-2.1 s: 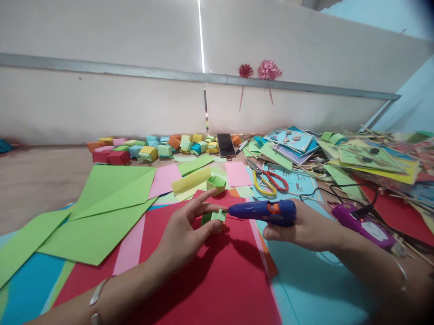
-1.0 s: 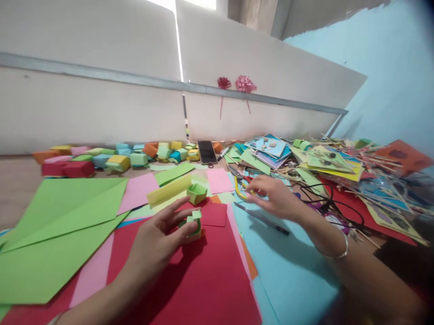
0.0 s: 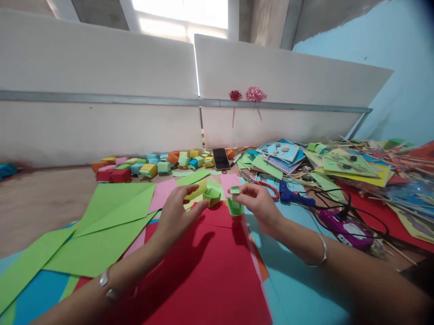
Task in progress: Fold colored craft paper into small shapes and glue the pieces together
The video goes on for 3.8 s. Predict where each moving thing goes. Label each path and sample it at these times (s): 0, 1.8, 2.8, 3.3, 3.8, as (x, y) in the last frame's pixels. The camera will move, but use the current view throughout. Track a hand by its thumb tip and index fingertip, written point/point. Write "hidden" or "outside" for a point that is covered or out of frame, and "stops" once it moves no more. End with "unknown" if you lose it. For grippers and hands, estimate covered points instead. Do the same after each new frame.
pale green folded paper box: (235, 202) (234, 199) (227, 214) hidden hidden
lime green folded paper box: (212, 196) (219, 218) (223, 216) (225, 213) (228, 215)
left hand: (209, 199)/(201, 188) (213, 231)/(209, 233) (229, 225)/(228, 209) (227, 224)/(224, 201) (232, 227)/(226, 205)
right hand: (231, 196)/(239, 199) (241, 198)/(241, 199) (231, 207)/(232, 214) (229, 208)/(233, 215) (233, 208)/(236, 216)

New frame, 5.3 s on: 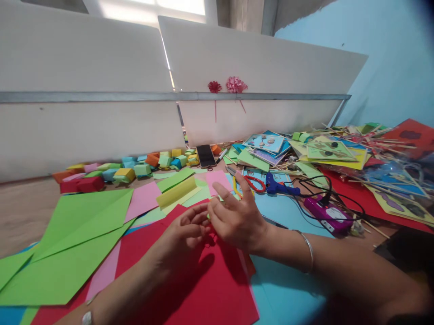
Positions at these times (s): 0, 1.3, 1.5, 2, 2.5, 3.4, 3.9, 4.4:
pale green folded paper box: hidden hidden hidden hidden (215, 218) (210, 201) stops
lime green folded paper box: (210, 216) (216, 218) (217, 217) (215, 218) (199, 202) (197, 202) stops
left hand: (207, 234)/(213, 207) (208, 229)/(215, 215) (212, 231)/(223, 214) (214, 219)/(212, 210) (197, 208)/(194, 193) (196, 209)/(194, 190) (205, 217)/(200, 190) (209, 214)/(204, 196)
right hand: (212, 210)/(212, 211) (219, 196)/(212, 191) (220, 196)/(211, 190) (218, 200)/(208, 190) (223, 234)/(206, 189) (215, 209)/(210, 190) (215, 214)/(207, 197) (216, 212)/(214, 200)

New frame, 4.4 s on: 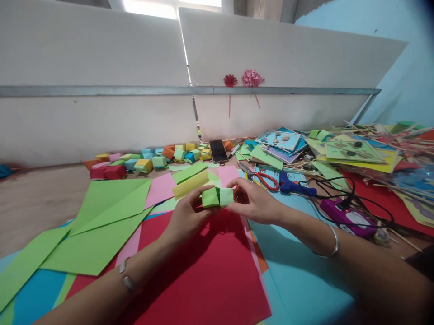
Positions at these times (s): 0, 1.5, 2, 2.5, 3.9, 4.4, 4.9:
pale green folded paper box: (226, 196) (215, 208) (223, 208) (225, 202) (222, 211) (205, 213) (208, 211)
lime green folded paper box: (211, 197) (212, 201) (217, 202) (221, 203) (218, 207) (207, 204) (208, 202)
left hand: (223, 208)/(218, 189) (223, 216)/(212, 180) (222, 221)/(220, 187) unknown
right hand: (230, 206)/(228, 195) (221, 197)/(222, 185) (225, 209)/(217, 191) (220, 211)/(220, 191) (226, 202)/(218, 200) (213, 225)/(213, 194) (218, 212)/(212, 193)

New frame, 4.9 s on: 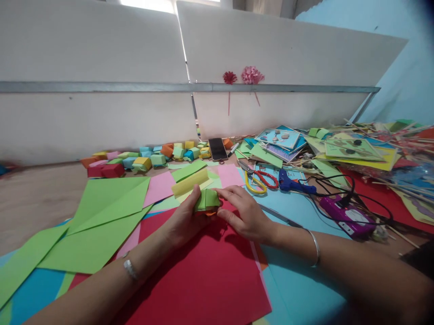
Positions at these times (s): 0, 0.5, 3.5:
left hand: (199, 185)/(217, 196) (202, 187)/(218, 203) (246, 239)/(242, 231)
right hand: (218, 210)/(212, 192) (215, 215)/(211, 197) (187, 139)/(191, 138)

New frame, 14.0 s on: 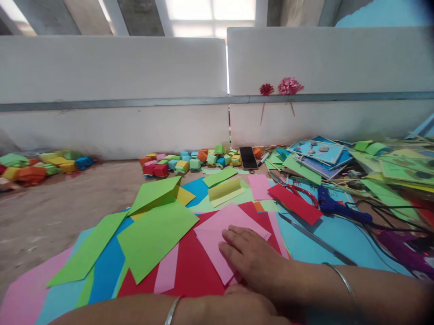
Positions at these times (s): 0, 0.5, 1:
pink paper square: (229, 237) (227, 237) (242, 187)
right hand: (225, 285)/(219, 247) (223, 272)/(220, 262) (267, 182)/(266, 195)

